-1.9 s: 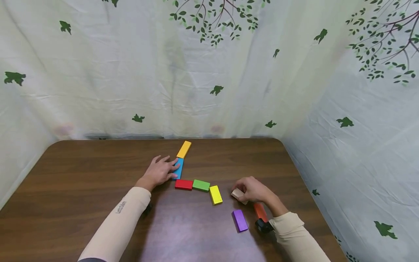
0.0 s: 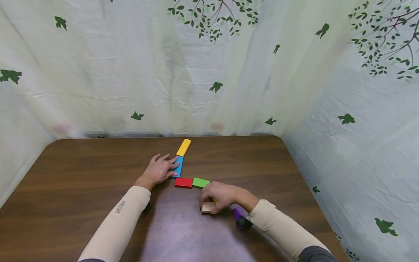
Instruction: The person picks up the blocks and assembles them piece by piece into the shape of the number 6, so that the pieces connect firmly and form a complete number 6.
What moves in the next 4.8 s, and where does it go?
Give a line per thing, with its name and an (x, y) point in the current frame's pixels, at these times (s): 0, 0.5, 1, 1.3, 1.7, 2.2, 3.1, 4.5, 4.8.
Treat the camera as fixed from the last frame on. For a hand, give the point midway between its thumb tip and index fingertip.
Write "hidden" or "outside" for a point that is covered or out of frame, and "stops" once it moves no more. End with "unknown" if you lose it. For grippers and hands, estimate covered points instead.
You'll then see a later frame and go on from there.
right hand: (200, 209) (198, 210) (198, 210) (199, 209) (208, 203) (224, 194) (245, 203) (251, 203) (249, 200)

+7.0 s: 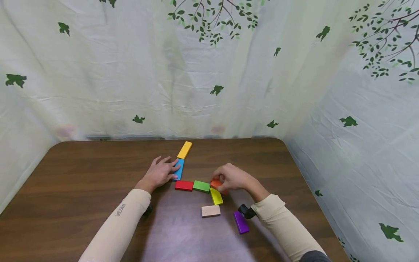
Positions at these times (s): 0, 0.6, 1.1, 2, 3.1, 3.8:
orange-red block: (219, 186) (204, 191) (194, 197) (187, 209) (190, 210) (191, 211)
right hand: (208, 185) (193, 191) (183, 197) (177, 209) (179, 212) (181, 208)

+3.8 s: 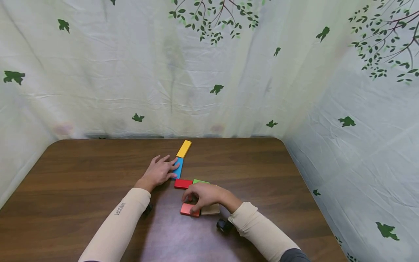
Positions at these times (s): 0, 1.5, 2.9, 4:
purple block: (241, 224) (241, 224) (240, 216) (225, 196)
right hand: (181, 207) (224, 211) (228, 214) (213, 194)

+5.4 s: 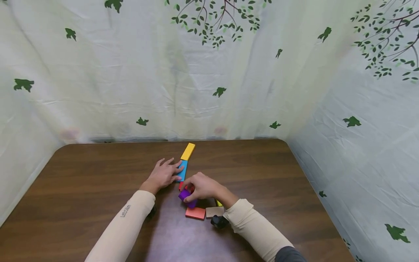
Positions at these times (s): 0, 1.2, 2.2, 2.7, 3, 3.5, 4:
purple block: (187, 199) (176, 206) stops
right hand: (177, 197) (165, 203) (166, 205) (170, 204) (178, 204) (187, 210) (187, 213)

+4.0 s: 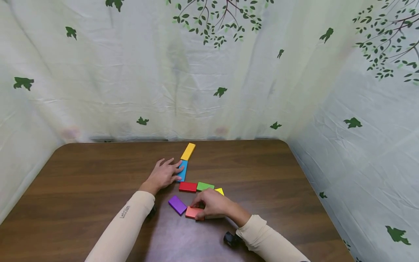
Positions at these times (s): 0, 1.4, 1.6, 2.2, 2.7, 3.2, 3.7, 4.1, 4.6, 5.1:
purple block: (177, 205) (177, 205) (177, 205) (178, 206) (177, 206) (176, 205) (170, 202) (168, 199) (168, 194) (169, 192)
left hand: (177, 173) (171, 180) (171, 189) (172, 205) (173, 205) (171, 205) (166, 203) (164, 200) (165, 195) (166, 191)

